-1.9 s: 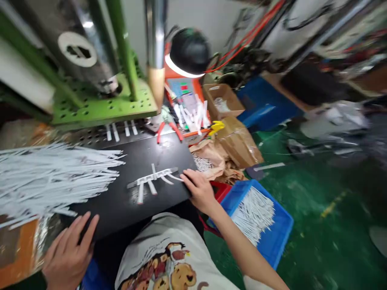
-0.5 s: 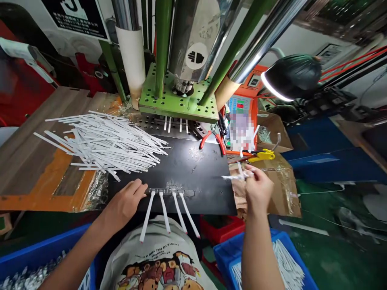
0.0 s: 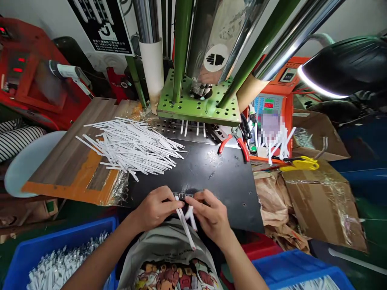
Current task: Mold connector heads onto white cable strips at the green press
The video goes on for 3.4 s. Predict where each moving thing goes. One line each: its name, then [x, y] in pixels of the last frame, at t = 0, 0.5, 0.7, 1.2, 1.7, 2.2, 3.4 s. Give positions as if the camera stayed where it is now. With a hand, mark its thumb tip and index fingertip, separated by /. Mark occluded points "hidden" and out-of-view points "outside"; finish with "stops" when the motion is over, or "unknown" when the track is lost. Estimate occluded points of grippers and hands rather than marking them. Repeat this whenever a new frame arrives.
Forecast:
slotted metal fixture bar: [183, 196] [181, 209] [181, 209] [181, 209] [181, 209] [177, 199] [180, 200]
pair of molded white cables: [184, 224] [202, 167] stops
pair of molded white cables: [191, 216] [224, 169] stops
white cable strip: hidden hidden hidden hidden [215, 196] [195, 221] [191, 214]
white cable strip: hidden hidden hidden hidden [168, 160] [161, 204] [173, 211]
left hand: [175, 208]/[185, 205] [207, 174]/[200, 174] [186, 173]/[186, 176] [169, 166]/[168, 168] [170, 160]/[171, 163] [167, 199]/[174, 198] [154, 153]/[158, 154]
right hand: [195, 209]/[184, 204] [220, 168]/[227, 179] [215, 161]/[217, 161] [192, 162]/[192, 167] [194, 201]/[190, 202] [190, 207]/[182, 205] [173, 165]/[174, 165]

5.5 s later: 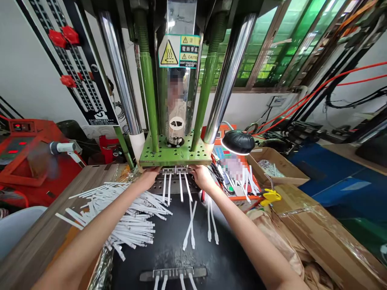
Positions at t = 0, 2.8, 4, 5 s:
slotted metal fixture bar: [175, 170] [184, 245] [184, 245] [182, 252]
white plastic runner: [175, 169] [184, 242] [184, 242] [180, 250]
pair of molded white cables: [167, 188] [175, 220] [175, 220] [171, 232]
pair of molded white cables: [184, 188] [197, 219] [197, 219] [197, 228]
white cable strip: [183, 283] [178, 178] [180, 181] [180, 181]
white cable strip: [164, 283] [169, 180] stops
right hand: [188, 171]/[187, 166] [188, 175]/[182, 169] [250, 288]/[222, 253] [206, 248]/[202, 256]

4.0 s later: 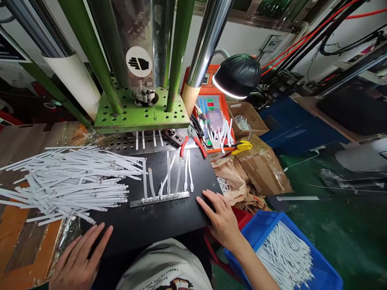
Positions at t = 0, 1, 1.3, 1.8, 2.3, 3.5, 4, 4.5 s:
slotted metal fixture bar: [160, 199] [158, 208] [163, 206] [166, 212] stops
white plastic runner: [160, 197] [157, 204] [148, 183] hidden hidden hidden hidden hidden
pair of molded white cables: [148, 180] [142, 197] [146, 241] [146, 241] [146, 193] [168, 181] [165, 175] [169, 168]
pair of molded white cables: [174, 175] [173, 187] [179, 225] [179, 225] [178, 187] [208, 155] [225, 132] hidden
left hand: [96, 248]/[111, 230] [133, 216]/[142, 211] [131, 215]/[142, 210] [140, 222]/[148, 207] [153, 195]/[153, 204] [179, 185]/[169, 197] [170, 181]/[166, 184] [173, 183]/[168, 181]
right hand: [215, 216]/[196, 198] [183, 199]/[178, 206] [160, 164]/[154, 166] [245, 179]/[242, 172] [174, 194]/[179, 207] [202, 155]/[201, 158] [219, 135]/[223, 138] [221, 148]/[226, 147]

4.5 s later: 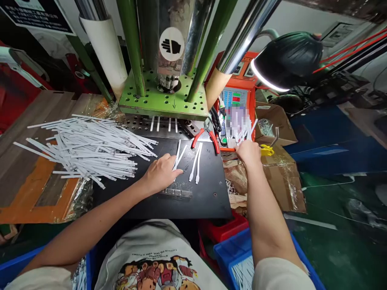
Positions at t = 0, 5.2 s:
pair of molded white cables: [178, 155] [176, 165]

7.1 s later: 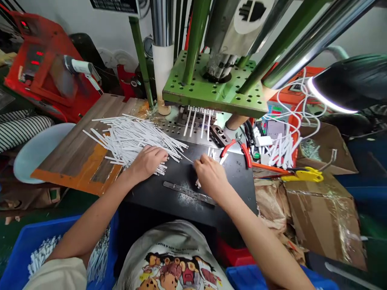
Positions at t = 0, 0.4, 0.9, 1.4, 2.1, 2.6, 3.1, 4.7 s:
white cable strip: [193, 123] [193, 123] [193, 123] [193, 123] [193, 123] [193, 123] [193, 123] [184, 126]
white cable strip: [187, 159] [217, 198] [210, 205] stops
white cable strip: hidden hidden [187, 193] [194, 206] stops
white cable strip: hidden hidden hidden hidden [165, 140] [135, 183] [166, 190] [170, 200]
white cable strip: hidden hidden hidden hidden [179, 141] [237, 198] [199, 220] [205, 217]
left hand: [165, 158]/[164, 160] [181, 168]/[186, 171] [185, 192]/[189, 193] [185, 191]/[186, 193] [176, 136]/[176, 136] [171, 175]/[175, 174] [176, 188]/[181, 189] [183, 118]/[184, 113]
right hand: [201, 169]/[196, 170] [201, 197]/[195, 197] [200, 197]/[194, 198] [199, 180]/[190, 181] [188, 146]/[186, 143] [213, 200]/[210, 200] [206, 198]/[201, 201] [223, 122]/[217, 117]

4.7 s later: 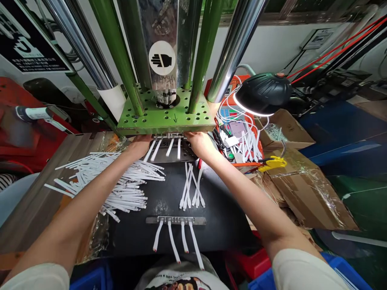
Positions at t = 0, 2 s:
slotted metal fixture bar: [167, 135] [175, 230]
white cable strip: [170, 147] [188, 250]
white cable strip: [156, 150] [168, 254]
white cable strip: [184, 237] [177, 143]
white cable strip: [173, 241] [167, 145]
white cable strip: [158, 236] [160, 145]
white cable strip: [196, 245] [185, 145]
right hand: [188, 137]/[183, 133] [187, 126]/[182, 124]

